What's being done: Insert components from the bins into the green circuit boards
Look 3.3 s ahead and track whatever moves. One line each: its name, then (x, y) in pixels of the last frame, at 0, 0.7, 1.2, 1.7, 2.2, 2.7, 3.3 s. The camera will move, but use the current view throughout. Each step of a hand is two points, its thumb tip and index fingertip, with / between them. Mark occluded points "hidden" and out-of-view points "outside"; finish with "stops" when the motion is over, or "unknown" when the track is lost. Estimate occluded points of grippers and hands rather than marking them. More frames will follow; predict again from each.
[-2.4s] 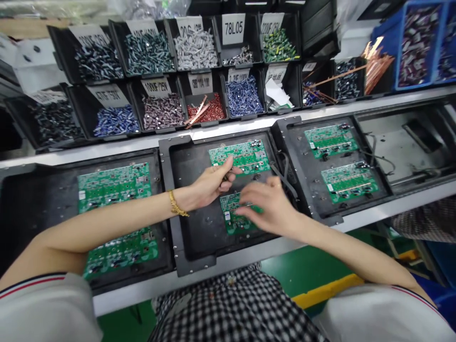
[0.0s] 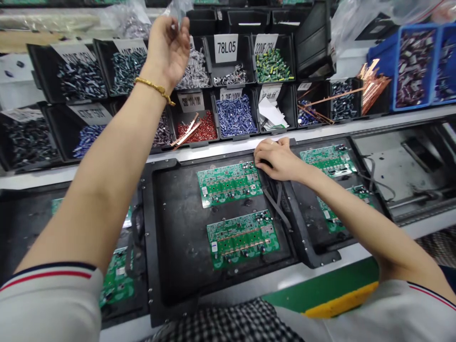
small bunch of silvery components: hidden (234, 168) (238, 183) (246, 175) (243, 174) (236, 184) (229, 194)
left hand: (177, 20)/(179, 21) (233, 162)/(239, 161) (239, 173)/(246, 178) (244, 172)/(249, 181) (245, 173)/(248, 181) (226, 180)/(238, 187) (230, 187)/(241, 191)
right hand: (261, 164)/(260, 167) (256, 165)/(253, 164) (245, 190)/(239, 184) (256, 174)/(244, 174) (245, 176)/(243, 176) (257, 165)/(256, 169) (257, 167)/(257, 171)

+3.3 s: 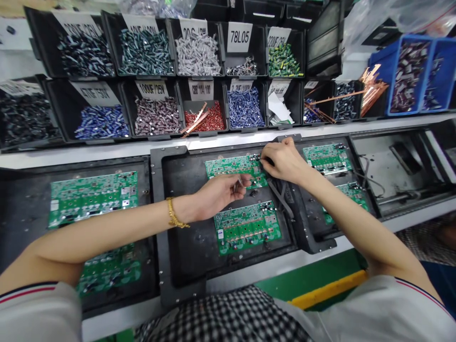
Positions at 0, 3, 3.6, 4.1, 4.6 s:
black tray with two green circuit boards: (75, 237) (174, 226) (209, 223) stops
left hand: (239, 176)/(252, 180) (106, 300)/(122, 298) (240, 176)/(238, 182) (205, 67)/(189, 57) unknown
right hand: (264, 160)/(264, 163) (315, 201)/(320, 199) (246, 188)/(246, 191) (252, 161)/(253, 165) (253, 160)/(253, 163)

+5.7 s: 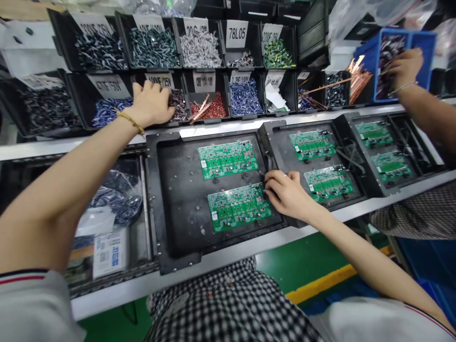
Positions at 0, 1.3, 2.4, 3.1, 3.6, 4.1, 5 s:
small bunch of dark capacitors: hidden (234, 190) (242, 205) (246, 202) (240, 212) (236, 211) (230, 168)
left hand: (180, 104)/(168, 91) (239, 179)/(242, 189) (248, 198)/(251, 205) (248, 193)/(250, 211) (248, 205)/(253, 209) (247, 197)/(249, 208) (236, 158)/(240, 164)
right hand: (270, 189)/(268, 192) (258, 190)/(260, 187) (259, 187)/(258, 190) (253, 200)/(252, 198) (259, 189)/(256, 189) (257, 189)/(257, 190) (246, 139)/(242, 143)

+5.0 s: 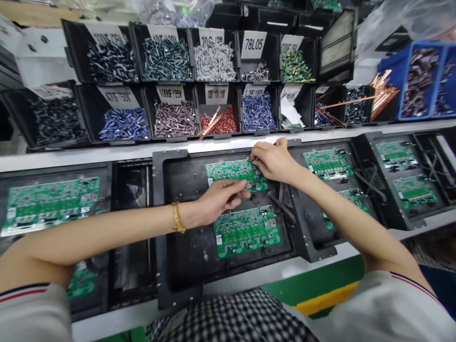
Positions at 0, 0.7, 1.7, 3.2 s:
small bunch of dark capacitors: (239, 193) (242, 174) hidden hidden
left hand: (247, 182)/(251, 189) (243, 168)/(246, 177) unknown
right hand: (258, 158)/(253, 160) (250, 166)/(252, 168) (261, 162)/(259, 162) (284, 193)/(270, 177)

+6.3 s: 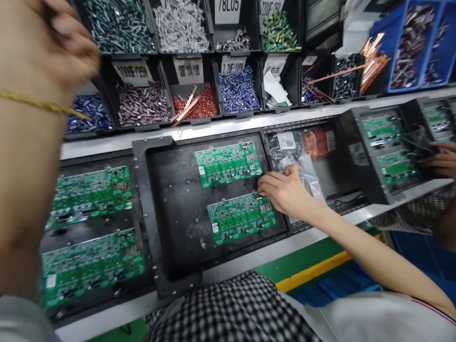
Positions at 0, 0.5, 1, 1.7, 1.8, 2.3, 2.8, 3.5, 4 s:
small bunch of black components: hidden (241, 200) (232, 222) (231, 219) (232, 223) (196, 212) (197, 215) hidden hidden
right hand: (264, 187)/(262, 192) (250, 201)/(248, 203) (272, 201)/(270, 200) (257, 209)/(259, 205) (244, 224)/(243, 219) (221, 231)/(217, 232) (219, 231)/(218, 230) (206, 184)/(205, 184) (206, 174)/(204, 178)

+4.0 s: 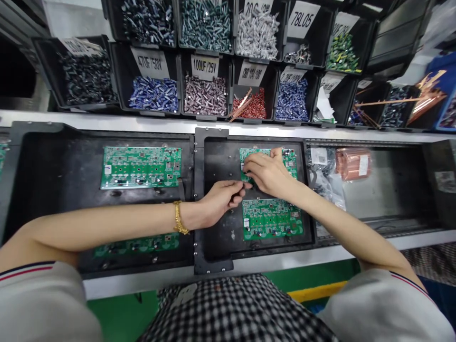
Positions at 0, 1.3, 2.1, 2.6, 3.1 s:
small purple capacitor: hidden hidden (300, 141) (309, 143) (300, 152)
right hand: (250, 170)/(245, 173) (296, 154)/(294, 154) (308, 149)/(300, 151) (310, 148)/(303, 152) (307, 152)/(300, 156)

